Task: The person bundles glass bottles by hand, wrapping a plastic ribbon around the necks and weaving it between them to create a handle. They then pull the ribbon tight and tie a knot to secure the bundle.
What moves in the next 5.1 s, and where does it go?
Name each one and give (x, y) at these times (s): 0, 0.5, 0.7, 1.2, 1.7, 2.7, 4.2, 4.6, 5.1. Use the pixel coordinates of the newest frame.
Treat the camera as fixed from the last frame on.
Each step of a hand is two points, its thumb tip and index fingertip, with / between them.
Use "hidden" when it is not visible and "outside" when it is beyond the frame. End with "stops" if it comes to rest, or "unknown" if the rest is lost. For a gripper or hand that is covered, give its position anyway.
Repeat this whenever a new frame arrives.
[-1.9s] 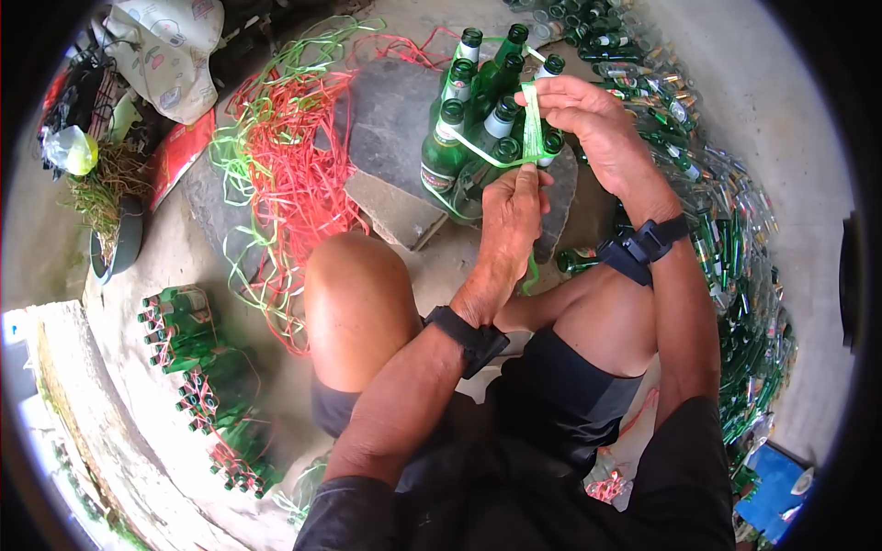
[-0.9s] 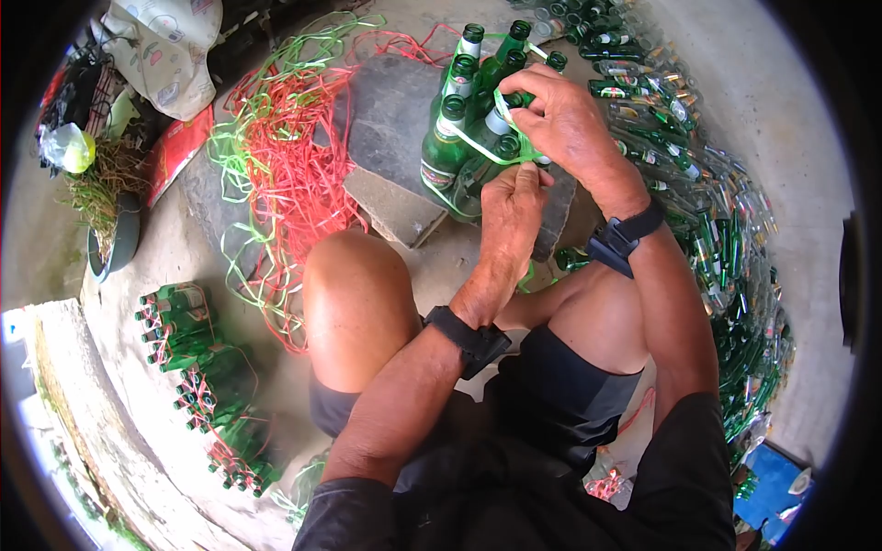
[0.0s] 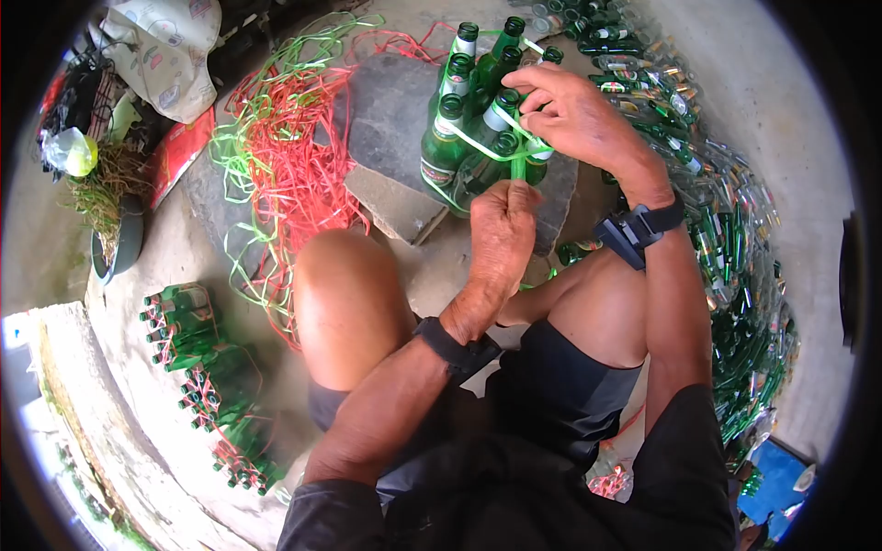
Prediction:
bundle of green glass bottles: (484, 118) (494, 119) (494, 119) (495, 117) (495, 118) (495, 113) (502, 109) (496, 111) (494, 109)
green plastic ribbon: (518, 158) (512, 165) (513, 166) (508, 166) (509, 165) (514, 158) (486, 153) (477, 152) (477, 152)
left hand: (528, 183)/(537, 201) (513, 188)/(524, 203) (513, 192)/(525, 206) (505, 199)/(517, 211) (509, 186)/(519, 191) (519, 180)/(511, 193) (480, 117)/(468, 114) (462, 133)/(455, 138) (468, 138)/(464, 130)
right hand: (529, 120)/(508, 89) (543, 154)/(542, 126) (539, 152)/(543, 128) (532, 147)/(539, 124) (537, 150)/(540, 126) (530, 140)/(537, 118) (525, 145)/(531, 124) stops

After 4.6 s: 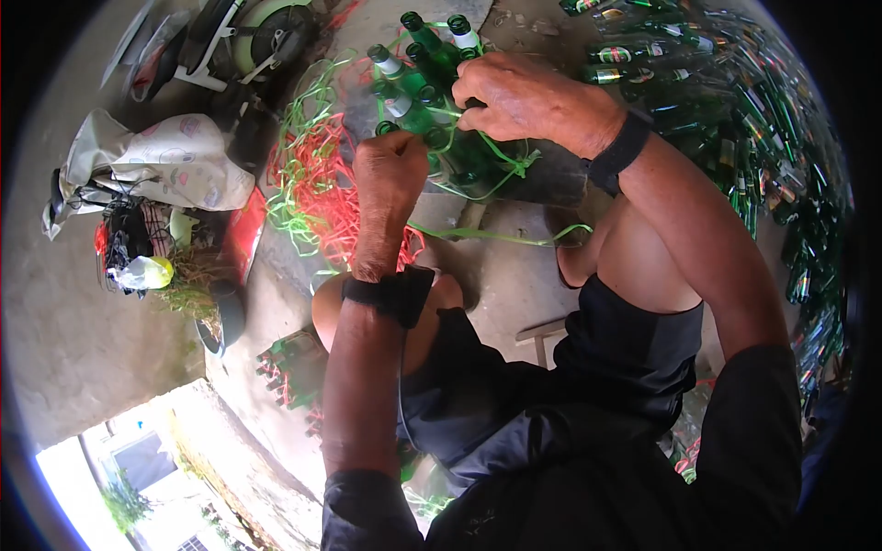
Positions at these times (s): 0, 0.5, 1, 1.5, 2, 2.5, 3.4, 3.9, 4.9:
left hand: (417, 142)/(417, 148) (421, 144)/(419, 137) (423, 150)/(421, 150) (425, 151)/(426, 159) (429, 154)/(427, 155) (429, 152)/(432, 154) (431, 141)/(441, 155) (430, 137)/(442, 156) (429, 137)/(449, 150)
right hand: (470, 123)/(470, 105) (469, 122)/(470, 104) (472, 120)/(472, 101) (468, 118)/(468, 99) (461, 112)/(463, 90) (431, 111)/(411, 120) (463, 119)/(435, 142) (451, 115)/(441, 118) (452, 94)/(441, 89)

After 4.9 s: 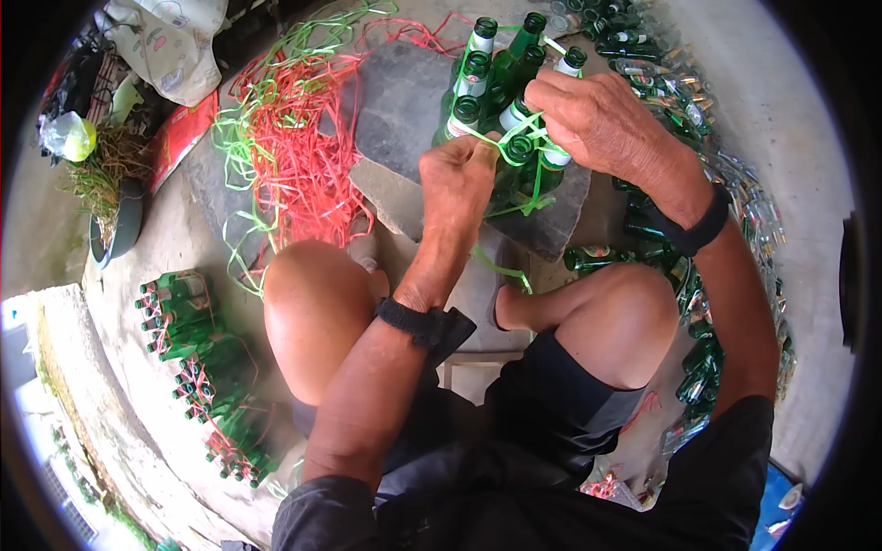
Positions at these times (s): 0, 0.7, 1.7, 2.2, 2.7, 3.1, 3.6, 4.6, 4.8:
green plastic ribbon: (506, 139) (511, 130) (502, 135) (499, 141) (487, 140) (479, 133) (486, 134) (484, 126) (479, 126)
left hand: (492, 137)/(500, 160) (491, 144)/(503, 159) (483, 143)/(492, 153) (484, 152)/(486, 162) (470, 139)/(465, 148) (458, 133)/(449, 131) (458, 122)/(452, 120) (482, 92)/(471, 86) (474, 91)/(471, 88)
right hand: (554, 117)/(553, 107) (558, 97)/(546, 91) (544, 89)/(517, 87) (553, 114)/(554, 107) (519, 160)/(531, 142) (523, 162)/(530, 145) (529, 160)/(526, 149) stops

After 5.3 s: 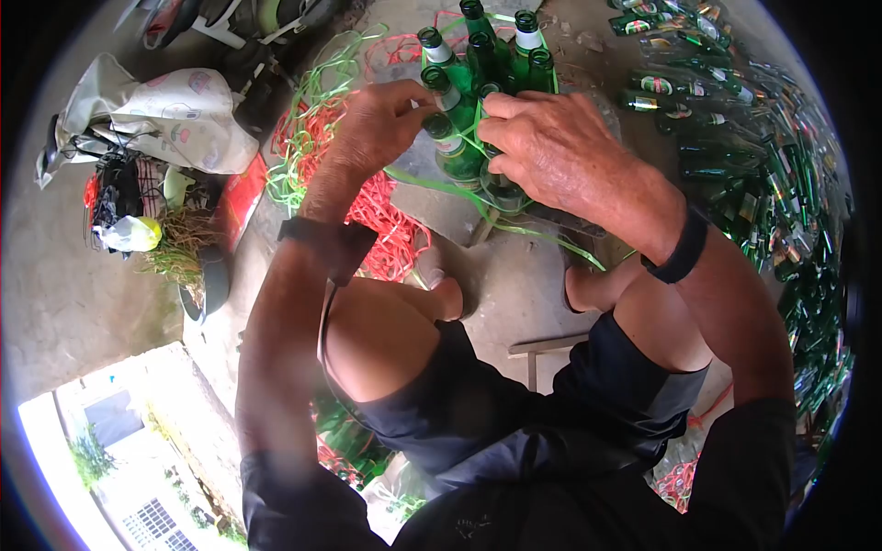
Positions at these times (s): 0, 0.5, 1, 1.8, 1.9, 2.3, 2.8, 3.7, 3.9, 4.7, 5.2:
bundle of green glass bottles: (484, 107) (484, 109) (490, 112) (503, 104) stops
green plastic ribbon: (462, 135) (461, 137) (468, 135) (479, 139) (478, 137) (482, 133) (482, 130) (483, 124) (484, 120) (489, 112) (490, 111)
left hand: (429, 112)/(429, 104) (426, 119)/(423, 117) (436, 127)/(443, 132) (471, 135)/(477, 138) (469, 135)/(475, 138) (473, 133)/(479, 133) (478, 132)/(485, 140) (481, 122)/(482, 140) (483, 117)/(487, 140) (470, 126)/(480, 147) (469, 126)/(481, 137)
right hand: (505, 156)/(505, 147) (509, 152)/(509, 143) (527, 140)/(527, 129) (569, 130)/(555, 108) (559, 125)/(548, 106) (515, 86)/(496, 88) (499, 109)/(479, 115) (510, 103)/(508, 101) (503, 97)/(512, 89) (522, 81)/(533, 70) (528, 63)/(527, 64)

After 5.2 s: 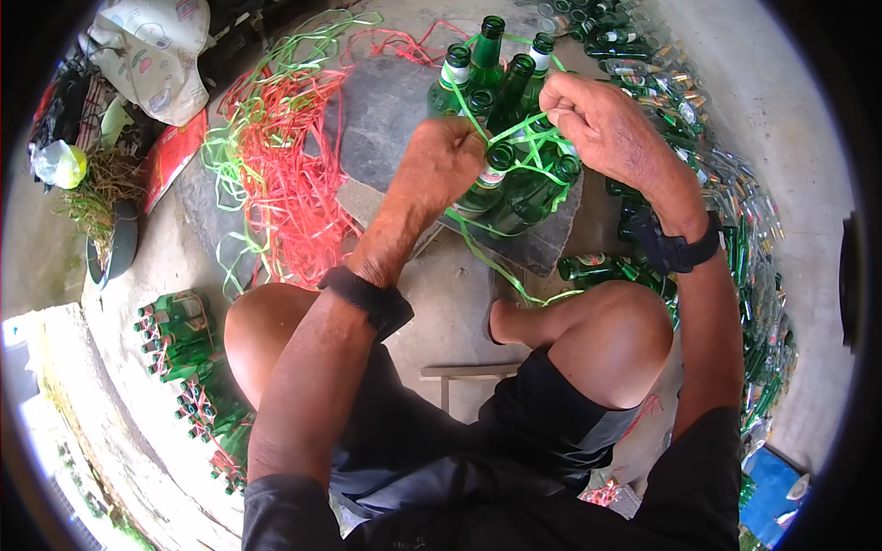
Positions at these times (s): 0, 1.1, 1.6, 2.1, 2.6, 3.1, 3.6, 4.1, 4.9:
green plastic ribbon: (502, 135) (494, 137) (493, 138) (485, 137) (479, 126) (478, 123) (486, 126) (531, 170) (536, 170)
left hand: (472, 142)/(477, 157) (471, 144)/(479, 155) (477, 147)/(480, 148) (463, 132)/(459, 131) (453, 117)/(454, 101) (456, 119)/(465, 86) (460, 120)/(471, 96) (513, 176)/(502, 167) (519, 173)/(517, 138)
right hand: (562, 105)/(559, 105) (551, 107)/(540, 109) (557, 111)/(542, 104) (546, 179)/(565, 171) (546, 182)/(567, 173) (551, 183)/(566, 165) (561, 179)/(574, 163) (601, 152)/(594, 126) (567, 191)/(580, 181)

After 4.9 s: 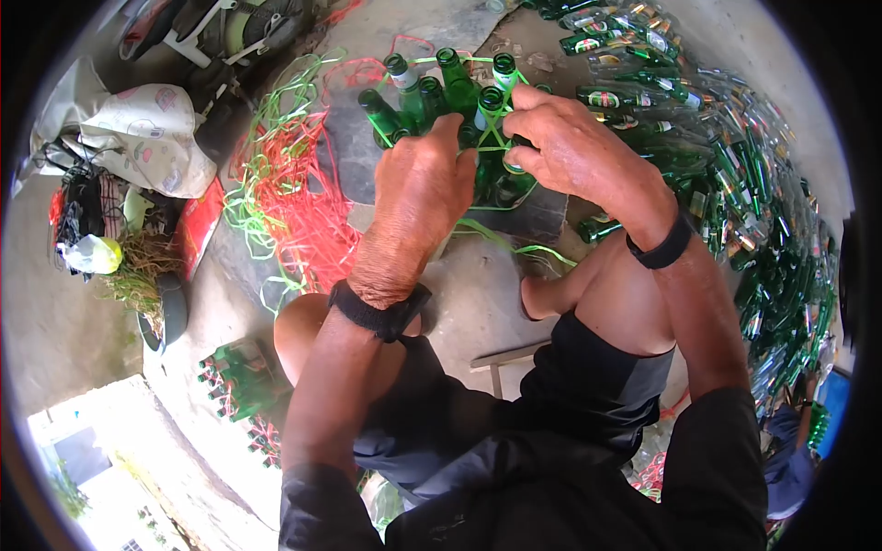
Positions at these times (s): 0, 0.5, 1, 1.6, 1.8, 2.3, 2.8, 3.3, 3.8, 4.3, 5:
green plastic ribbon: (482, 146) (486, 141) (484, 138) (475, 139) (475, 140) (469, 145) (466, 147) (461, 150) (464, 148) (457, 153) (454, 154)
left hand: (467, 154)/(456, 124) (466, 140)/(471, 124) (478, 111)/(470, 106) (473, 117)/(466, 112) (468, 126)/(456, 115) (458, 124)/(450, 110) (456, 122)/(441, 115) (442, 127)/(425, 133) (426, 147)/(426, 145) (427, 150)/(427, 139) (427, 153)/(435, 150)
right hand: (518, 154)/(528, 141) (516, 152)/(522, 140) (519, 148)/(510, 137) (512, 155)/(519, 146) (513, 156)/(519, 145) (511, 159)/(519, 147) (518, 154)/(519, 146) (512, 159)/(518, 141) (510, 155)/(521, 141) (513, 158)/(522, 143) (500, 154)/(503, 153)

